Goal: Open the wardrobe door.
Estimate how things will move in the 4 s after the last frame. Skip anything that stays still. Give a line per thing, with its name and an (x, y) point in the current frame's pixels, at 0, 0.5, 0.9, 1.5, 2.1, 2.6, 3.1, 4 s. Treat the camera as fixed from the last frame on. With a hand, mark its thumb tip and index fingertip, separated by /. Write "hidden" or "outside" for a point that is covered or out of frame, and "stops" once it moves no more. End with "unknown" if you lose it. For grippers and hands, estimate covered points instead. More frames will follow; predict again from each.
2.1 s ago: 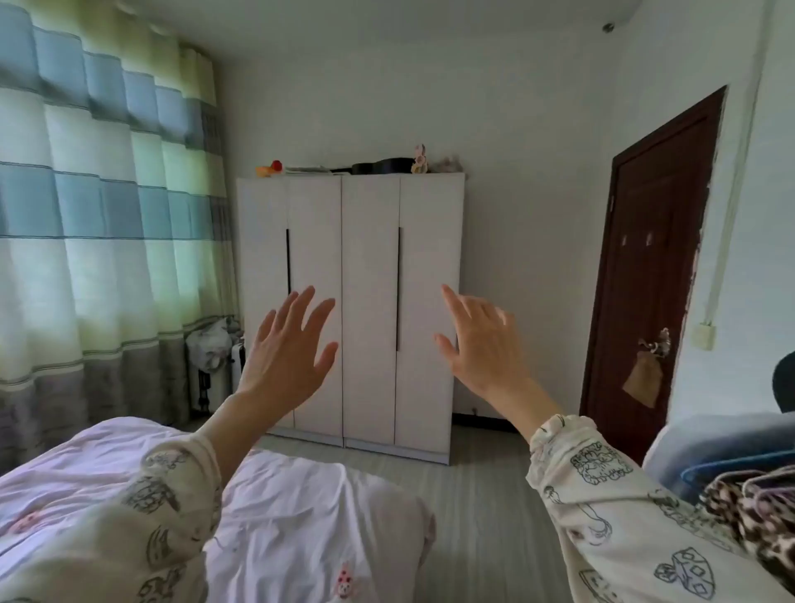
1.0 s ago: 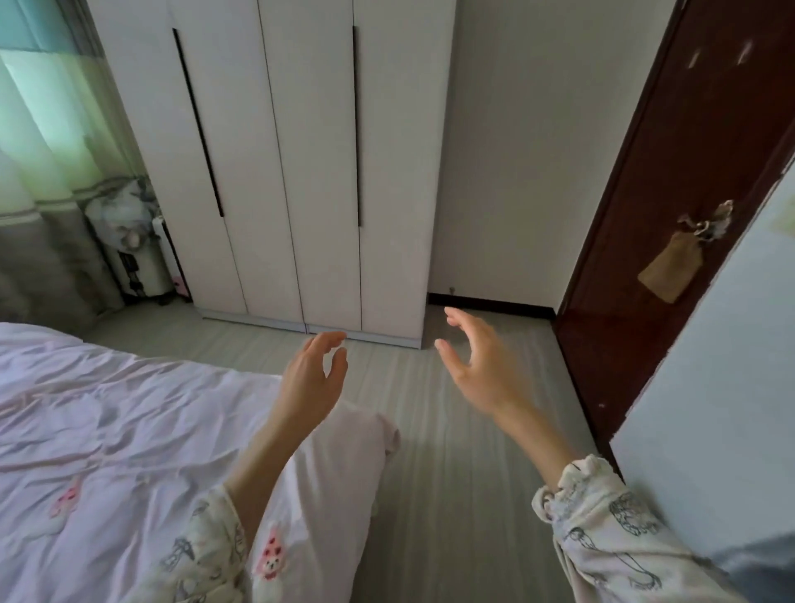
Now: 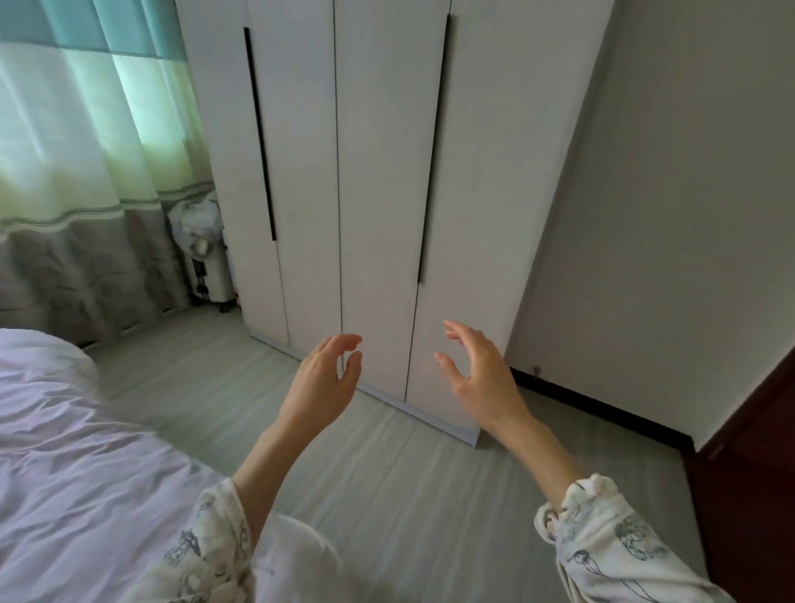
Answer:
white wardrobe door with long black handle: (236, 174) (236, 174) (236, 174) (236, 174) (236, 174) (236, 174) (246, 139) (231, 148)
left hand: (356, 351)/(360, 335) (338, 261)/(339, 254) (297, 229)/(298, 225) (228, 211)/(228, 209) (205, 180)/(208, 179) (237, 157)/(241, 152) (257, 149)/(263, 138) (210, 153)/(216, 143)
right hand: (435, 351)/(440, 317) (388, 248)/(389, 232) (346, 217)/(344, 205) (279, 194)/(275, 185) (251, 167)/(252, 161) (266, 152)/(266, 138) (281, 165)/(276, 141) (227, 162)/(233, 158)

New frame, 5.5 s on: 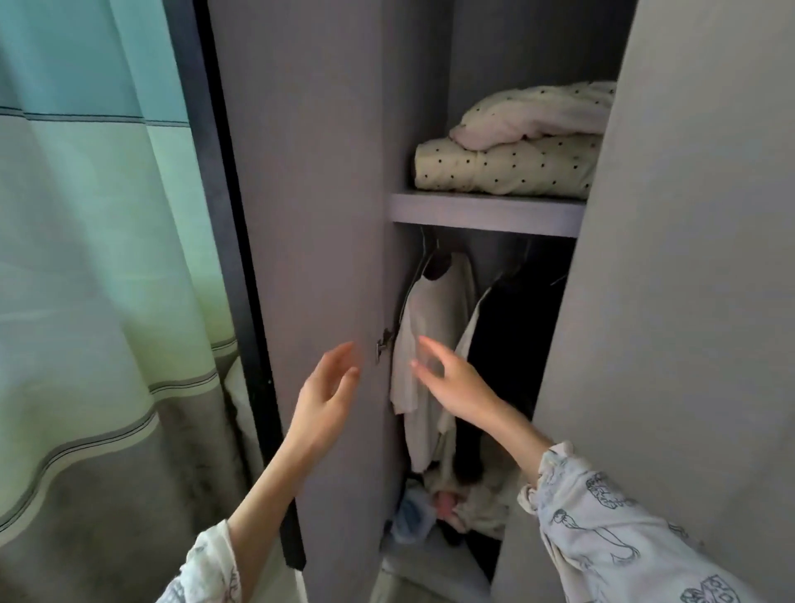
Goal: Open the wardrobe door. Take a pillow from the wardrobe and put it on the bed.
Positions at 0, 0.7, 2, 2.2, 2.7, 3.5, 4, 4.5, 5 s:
plain white wardrobe door: (683, 311) (683, 311) (784, 320) outside outside outside stops
cream polka-dot pillow with pink underside: (547, 114) (547, 114) (547, 114) (547, 114) (547, 114) (547, 114) (547, 114) (547, 114) (635, 104)
left hand: (357, 366)/(359, 343) (572, 246)/(559, 239) (717, 319)/(753, 310) outside outside outside (585, 189)/(598, 178) (593, 123)/(602, 85) (596, 133)/(611, 81)
right hand: (408, 359)/(416, 333) (626, 291)/(635, 244) (733, 428)/(743, 370) outside outside outside (672, 188)/(671, 172) (658, 118)/(677, 78) (641, 132)/(646, 88)

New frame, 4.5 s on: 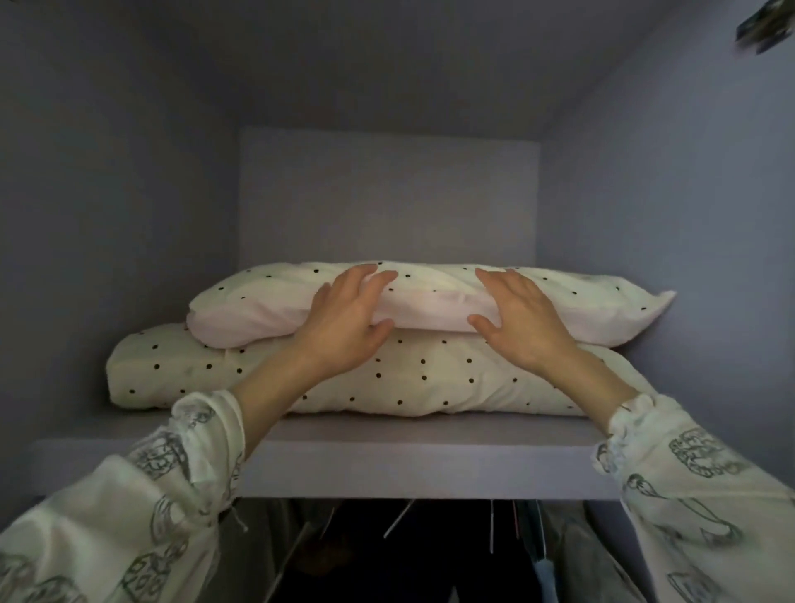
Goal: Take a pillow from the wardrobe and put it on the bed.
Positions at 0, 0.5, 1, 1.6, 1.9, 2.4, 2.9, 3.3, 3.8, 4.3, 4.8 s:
cream polka-dot pillow with pink underside: (429, 298) (435, 295) (450, 275) (459, 213) (476, 228) (551, 491) (473, 503) (411, 491) (400, 502) (457, 505) (474, 527)
left hand: (389, 316)/(392, 268) (403, 319)/(409, 260) (401, 263)/(424, 228) (369, 207)/(406, 150) (338, 237)/(399, 155) outside/(405, 448) (358, 541)/(377, 446) (398, 439)/(394, 367) (395, 472)/(393, 397) (426, 416)/(380, 348) (347, 464)/(292, 451)
right hand: (469, 312)/(478, 265) (454, 320)/(448, 270) (485, 273)/(472, 250) (530, 194)/(506, 155) (572, 224)/(537, 160) (653, 542)/(548, 454) outside/(501, 537) outside/(488, 541) (450, 430)/(470, 369) (445, 501)/(449, 437) (414, 482)/(383, 427)

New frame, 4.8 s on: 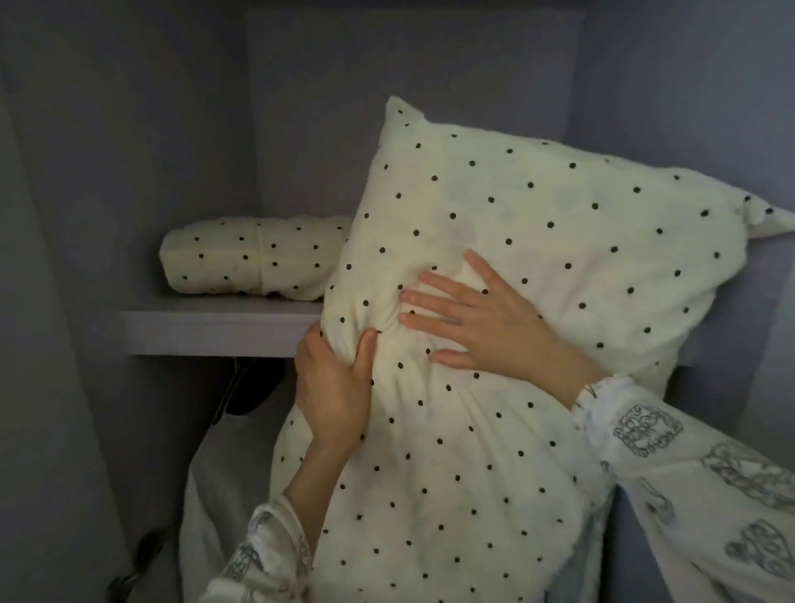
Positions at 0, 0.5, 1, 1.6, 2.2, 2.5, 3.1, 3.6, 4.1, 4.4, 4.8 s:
cream polka-dot pillow with pink underside: (478, 367) (481, 360) (481, 362) (494, 535) outside hidden hidden hidden hidden hidden hidden
left hand: (374, 327)/(327, 321) (372, 319)/(323, 323) (374, 322)/(325, 319) (346, 470)/(291, 445) outside unknown
right hand: (431, 345)/(404, 301) (528, 361)/(549, 311) (575, 360)/(618, 355) (635, 484)/(678, 440) unknown

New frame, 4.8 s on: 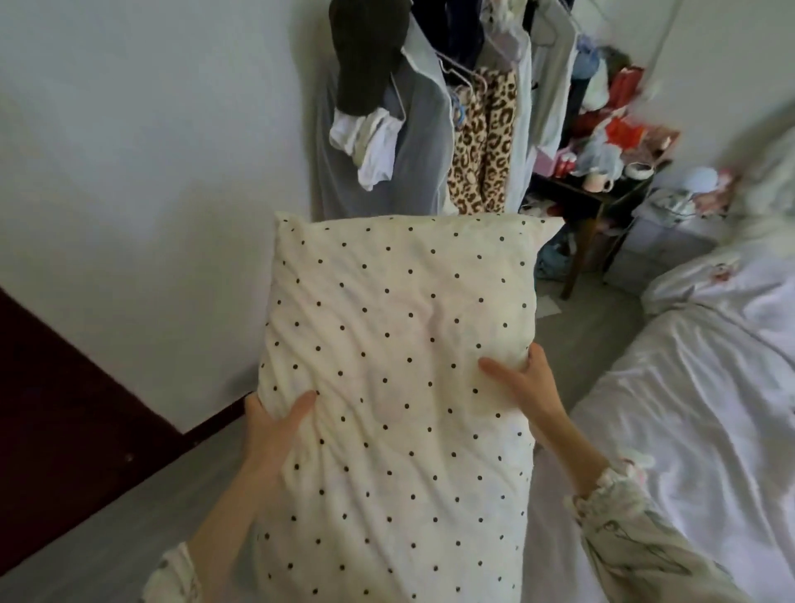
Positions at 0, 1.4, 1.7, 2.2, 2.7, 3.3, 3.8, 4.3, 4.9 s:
cream polka-dot pillow with pink underside: (400, 404) (634, 205) (672, 186) (731, 147) outside outside outside outside outside
left hand: (316, 391)/(277, 389) (595, 180)/(575, 181) (640, 159)/(622, 160) (708, 121)/(690, 125) outside outside outside outside outside
right hand: (478, 356)/(509, 339) (714, 196)/(745, 203) (748, 175)/(778, 188) outside outside outside outside outside outside

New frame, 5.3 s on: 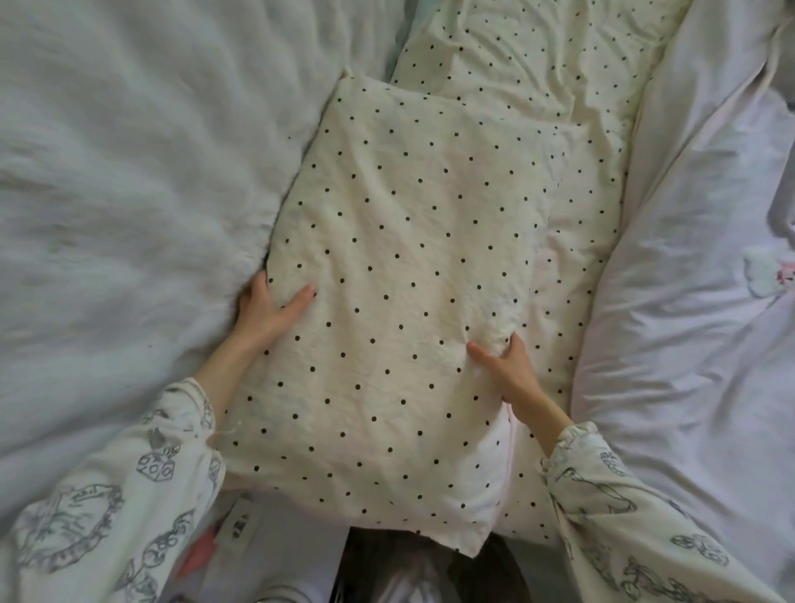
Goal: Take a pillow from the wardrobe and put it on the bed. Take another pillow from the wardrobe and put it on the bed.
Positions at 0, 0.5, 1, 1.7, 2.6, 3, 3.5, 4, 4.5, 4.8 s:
cream polka-dot pillow with pink underside: (395, 311) (390, 287) (382, 293) (386, 303) (386, 303) (386, 303) hidden hidden hidden hidden
left hand: (317, 288)/(277, 268) (336, 266)/(304, 222) (293, 306)/(247, 268) (302, 335)/(282, 286) (708, 548)/(679, 456) outside unknown
right hand: (467, 342)/(493, 331) (473, 324)/(485, 325) (452, 351)/(474, 353) (452, 358)/(490, 316) outside outside unknown

